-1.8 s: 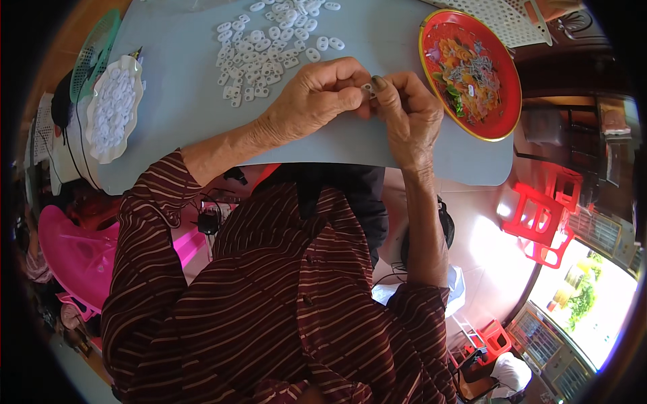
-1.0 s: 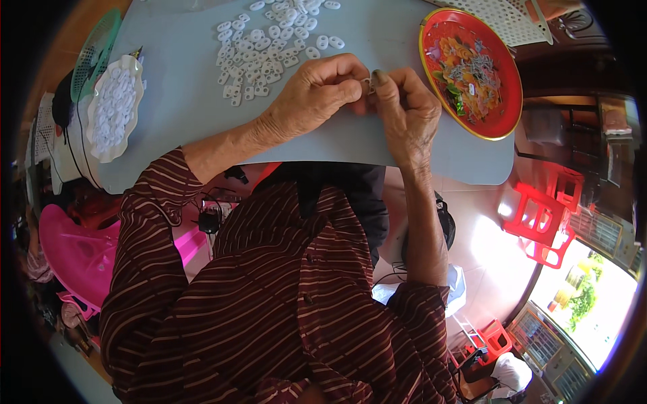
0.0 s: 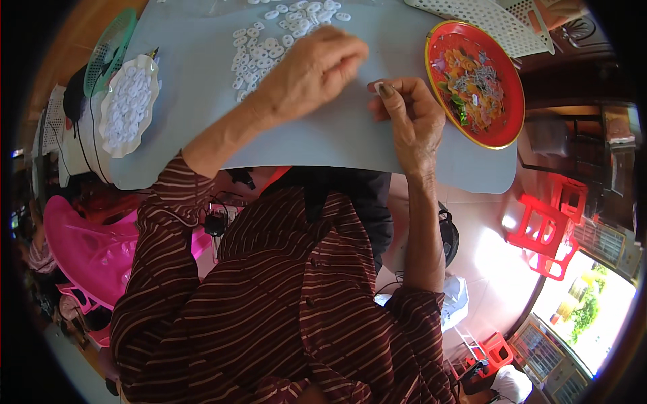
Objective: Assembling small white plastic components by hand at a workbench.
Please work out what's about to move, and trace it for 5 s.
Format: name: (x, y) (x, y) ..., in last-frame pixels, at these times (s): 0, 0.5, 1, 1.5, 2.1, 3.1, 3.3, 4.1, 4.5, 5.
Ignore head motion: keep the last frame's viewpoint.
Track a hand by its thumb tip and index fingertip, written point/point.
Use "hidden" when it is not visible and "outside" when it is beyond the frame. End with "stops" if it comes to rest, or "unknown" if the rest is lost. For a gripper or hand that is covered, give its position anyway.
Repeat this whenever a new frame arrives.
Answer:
white oval plastic cover: (355, 53) (360, 53) (380, 62) (381, 69) (386, 80) (383, 84) (383, 87) (386, 81) hidden hidden
left hand: (358, 67)/(363, 62) (347, 60)/(360, 52) (375, 59)/(379, 66) (379, 63)/(382, 77) (388, 72)/(375, 85) (372, 81)/(359, 86) (366, 87)/(357, 89) (377, 83)/(370, 93) (378, 129)/(370, 132) (378, 122)/(367, 133)
right hand: (381, 89)/(381, 90) (381, 91)/(381, 85) (389, 87)/(394, 71) (386, 90)/(394, 71) (383, 90)/(390, 70) (369, 97)/(382, 78) (370, 99)/(382, 83) (389, 85)/(392, 75) outside (366, 60)/(362, 57)

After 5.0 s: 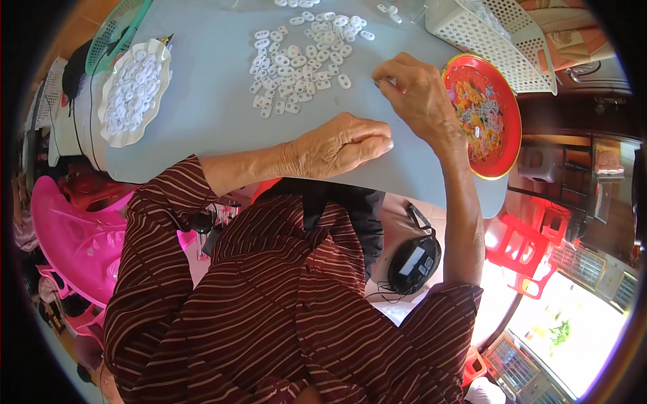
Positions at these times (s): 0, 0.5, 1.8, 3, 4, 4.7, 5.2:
left hand: (389, 145)/(376, 152) (387, 156)/(372, 158) (376, 196)/(367, 183) (330, 72)/(333, 64) (382, 93)/(380, 94) (379, 95)/(379, 106) (379, 92)/(378, 102)
right hand: (382, 81)/(378, 77) (385, 75)/(384, 70) (332, 92)/(332, 94) (370, 114)/(372, 106) (386, 101)/(383, 96) (390, 100)/(386, 93) (393, 99)/(395, 86)

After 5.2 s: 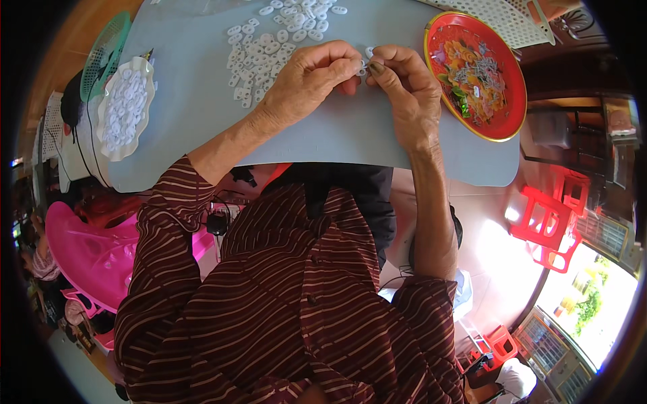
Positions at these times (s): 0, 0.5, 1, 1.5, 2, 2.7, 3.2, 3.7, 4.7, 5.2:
left hand: (357, 62)/(360, 73) (360, 66)/(366, 72) (360, 66)/(362, 68) (360, 66)/(362, 70) (358, 71)/(364, 78) (357, 71)/(362, 79) (358, 74)/(361, 84) (356, 76)/(352, 82) (355, 74)/(359, 84) (360, 70)/(361, 76)
right hand: (375, 67)/(375, 54) (378, 68)/(379, 54) (379, 72)/(376, 59) (374, 73)/(372, 60) (382, 70)/(382, 54) (376, 74)/(378, 57) (373, 73)/(371, 67) (371, 74)/(372, 66) (370, 71)/(369, 74) (375, 66)/(371, 72)

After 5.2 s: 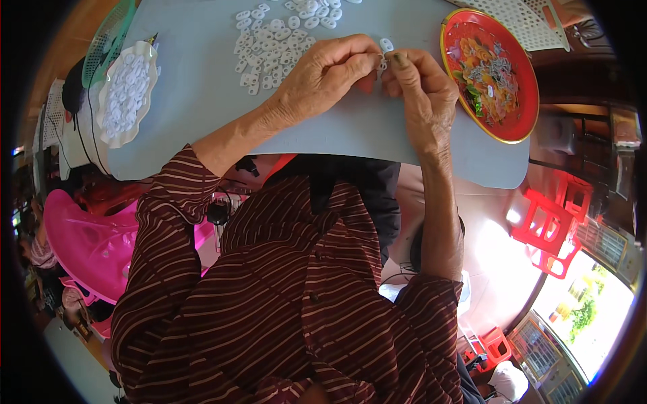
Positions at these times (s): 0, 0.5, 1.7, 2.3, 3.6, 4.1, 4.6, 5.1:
white oval plastic cover: (386, 45) (386, 45) (392, 41) (372, 110) (379, 51) (385, 50) (388, 53) (388, 59)
white plastic cord-lock base: (382, 64) (381, 64) (409, 66) (407, 61) (388, 73) (391, 72) (400, 66) (397, 66)
left hand: (376, 61)/(375, 67) (372, 57)/(383, 72) (385, 43)/(392, 40) (375, 39)/(383, 34) (372, 47)/(379, 41) (377, 43)/(384, 41) (382, 51)/(393, 46) (378, 44)/(388, 49)
right hand: (391, 58)/(386, 64) (390, 64)/(387, 60) (403, 66)/(404, 56) (405, 64)/(408, 54) (390, 73)/(399, 54) (394, 71)/(403, 53) (411, 64)/(413, 51) (412, 64)/(413, 53)

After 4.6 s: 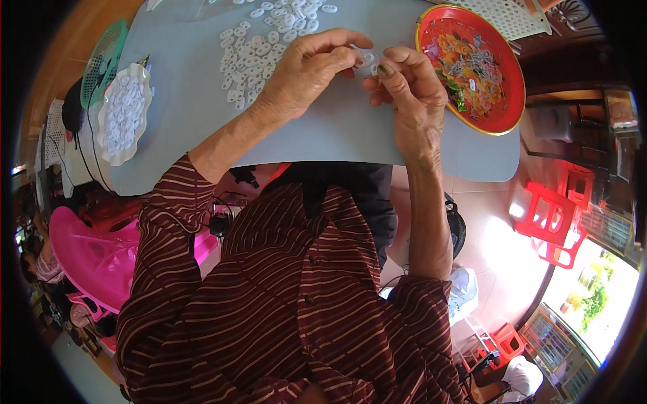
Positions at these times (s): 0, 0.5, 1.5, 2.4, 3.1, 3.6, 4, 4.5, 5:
white oval plastic cover: (364, 59) (364, 64) (359, 57) (369, 61) (371, 62) (365, 66) (362, 73) (367, 79) hidden
white plastic cord-lock base: (375, 70) (373, 70) (363, 76) (370, 72) (366, 73) (363, 75) (361, 79) (365, 82) hidden
left hand: (356, 57)/(369, 51) (353, 50)/(363, 54) (356, 54)/(351, 62) (365, 60)/(354, 68) (365, 63)/(361, 63) (357, 63)/(352, 65) (358, 67)/(341, 73) (360, 71)/(353, 81) (371, 97)/(359, 111)
right hand: (386, 67)/(387, 54) (387, 67)/(388, 56) (370, 75)/(377, 55) (377, 73)/(384, 53) (375, 73)/(381, 55) (349, 85)/(367, 57) (352, 88)/(365, 69) (361, 88)/(369, 74) outside

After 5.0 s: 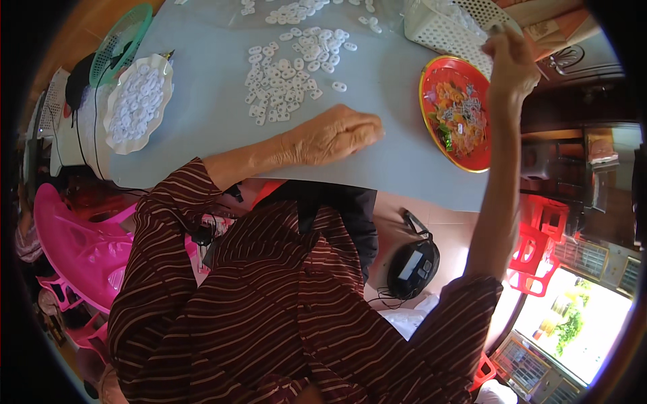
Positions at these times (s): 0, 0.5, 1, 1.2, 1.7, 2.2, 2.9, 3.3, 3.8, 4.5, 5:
white plastic cord-lock base: hidden (314, 85) (322, 86) (320, 84) (344, 85) (373, 86) (357, 103) (366, 99) (374, 114) (372, 122) (373, 123)
small white two-hole plastic piece: (340, 87) (340, 87) (340, 87) (323, 102) (333, 96) stops
left hand: (377, 130)/(363, 140) (372, 153)/(364, 155) (371, 166)/(366, 163) (369, 167)/(364, 163) (374, 157)/(363, 156) (363, 81)/(361, 87) (362, 90)/(357, 99) (363, 100)/(356, 111) (370, 112)/(367, 122) (370, 119)/(363, 126) (370, 121)/(364, 127)
right hand: (492, 36)/(490, 30) (327, 83)/(321, 76) (330, 83)/(330, 81) (330, 83)/(334, 80) (337, 81)/(341, 80) (380, 94)/(368, 98) (363, 108)/(368, 105) (375, 102)/(374, 101) (460, 88)/(456, 86) (437, 86)/(435, 84) (437, 85)/(434, 83)

